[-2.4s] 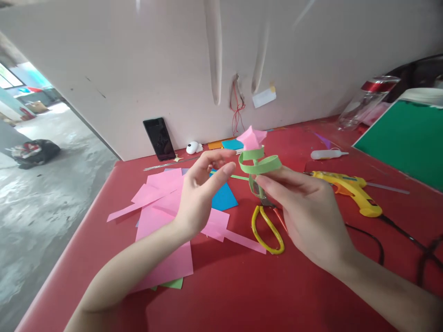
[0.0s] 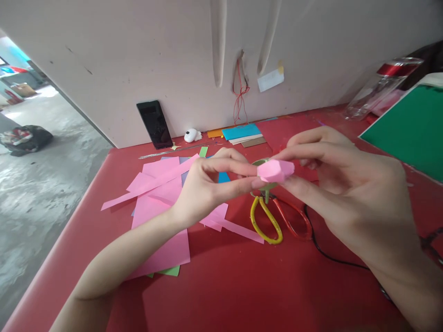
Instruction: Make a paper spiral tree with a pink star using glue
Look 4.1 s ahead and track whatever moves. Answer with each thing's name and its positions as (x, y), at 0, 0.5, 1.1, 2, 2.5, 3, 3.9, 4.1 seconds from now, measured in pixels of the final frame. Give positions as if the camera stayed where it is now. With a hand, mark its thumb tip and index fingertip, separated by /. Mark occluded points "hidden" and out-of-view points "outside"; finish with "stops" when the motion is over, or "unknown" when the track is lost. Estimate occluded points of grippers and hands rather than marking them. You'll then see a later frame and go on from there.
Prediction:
green paper spiral tree with pink star: (269, 175) (270, 179) (254, 152) (260, 157) (260, 157) (259, 159) (249, 154) (250, 155)
left hand: (265, 180)/(271, 178) (274, 187)/(267, 184) (255, 153)/(233, 161) (268, 171)/(253, 179) (274, 169)/(252, 179) (262, 170)/(247, 181) (264, 165)/(242, 172) (270, 170)/(236, 174)
right hand: (270, 170)/(271, 167) (267, 177)/(270, 170) (277, 164)/(278, 170) (257, 177)/(260, 165) (259, 175)/(261, 164) (259, 176)/(261, 166) (259, 173)/(260, 169) (258, 177)/(261, 172)

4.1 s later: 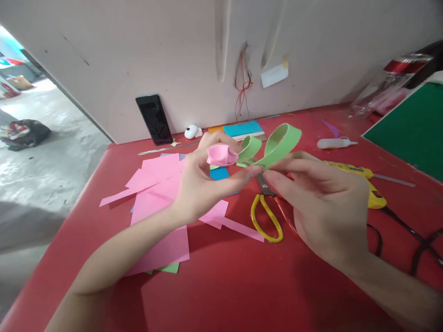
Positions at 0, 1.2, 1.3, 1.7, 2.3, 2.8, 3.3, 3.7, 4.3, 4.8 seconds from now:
green paper spiral tree with pink star: (253, 150) (260, 140) (263, 138) (259, 138) (263, 135) (263, 136) (266, 135) (291, 113) (279, 121) (277, 122)
left hand: (275, 167)/(239, 171) (238, 140)/(228, 143) (234, 134)/(228, 140) (219, 117)/(215, 139) (232, 124)/(225, 141) (226, 126)/(231, 153) (226, 117)/(222, 147) (248, 161)/(245, 165) (239, 163)/(229, 167) (245, 137)/(238, 144)
right hand: (261, 174)/(265, 168) (274, 156)/(281, 150) (275, 152)/(282, 146) (277, 148)/(279, 148) (280, 147)/(285, 144) (283, 148)/(287, 145) (282, 147)/(285, 145) (307, 131)/(311, 128) (286, 132)/(290, 132) (285, 133)/(284, 134)

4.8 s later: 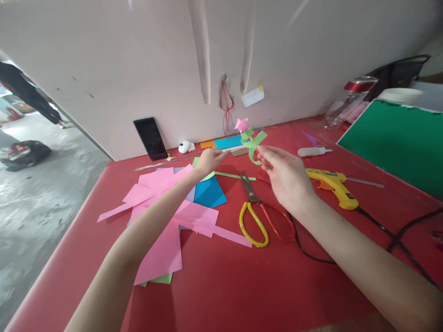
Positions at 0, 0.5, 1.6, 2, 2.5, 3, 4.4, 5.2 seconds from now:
green paper spiral tree with pink star: (251, 140) (248, 142) (230, 153) (230, 151) (248, 135) (247, 144) (229, 145) (228, 144)
left hand: (231, 150)/(226, 157) (223, 149)/(223, 143) unknown
right hand: (257, 148)/(258, 149) (253, 150)/(256, 151) (234, 167)/(234, 167) (235, 165)/(235, 166) (253, 153)/(257, 155) (244, 162)/(248, 158) (237, 166)/(236, 162) (239, 162)/(242, 162)

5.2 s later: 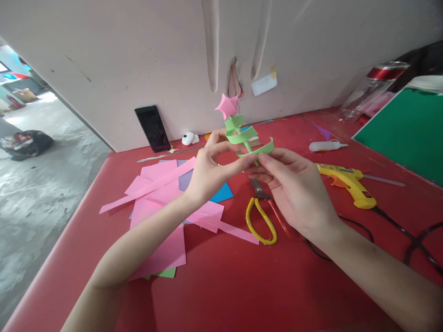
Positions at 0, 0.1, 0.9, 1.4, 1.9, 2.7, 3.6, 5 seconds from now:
green paper spiral tree with pink star: (242, 133) (240, 133) (240, 131) (240, 132) (245, 132) (246, 131) (242, 136) (268, 160)
left hand: (256, 155)/(249, 158) (255, 154)/(249, 160) (250, 152)/(242, 157) (252, 153)/(244, 159) (260, 151)/(252, 160) (252, 154)/(249, 155) (252, 147)/(248, 160) (278, 174)/(270, 186)
right hand: (255, 153)/(257, 154) (253, 153)/(256, 155) (248, 157)/(247, 159) (247, 158)/(247, 160) (252, 156)/(251, 157) (251, 156)/(253, 159) (247, 156)/(249, 166) (267, 190)/(269, 209)

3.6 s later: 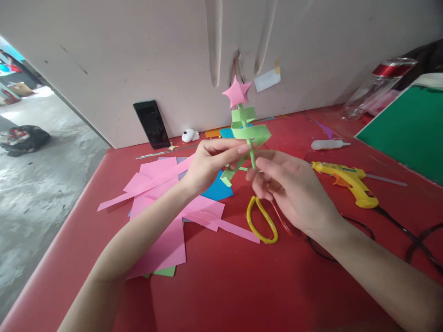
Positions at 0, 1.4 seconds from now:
green paper spiral tree with pink star: (246, 132) (274, 158)
left hand: (257, 144)/(252, 158) (284, 172)/(275, 185)
right hand: (251, 153)/(253, 163) (272, 189)/(272, 209)

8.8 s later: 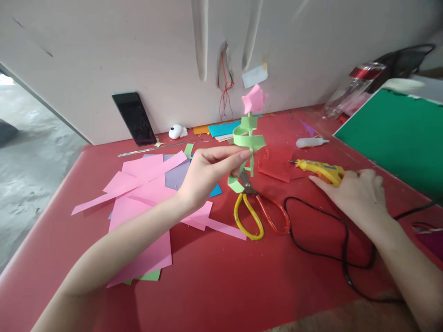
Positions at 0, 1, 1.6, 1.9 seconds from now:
green paper spiral tree with pink star: (249, 139) (269, 117) (275, 118) (276, 115)
yellow hot glue gun: (330, 173) (362, 175) stops
left hand: (254, 150)/(249, 169) (241, 157)/(242, 156) (266, 174)/(266, 177) (260, 170)/(266, 167)
right hand: (311, 177)/(328, 173) (261, 161)/(258, 164) (263, 162)/(258, 163) (263, 163)/(255, 160)

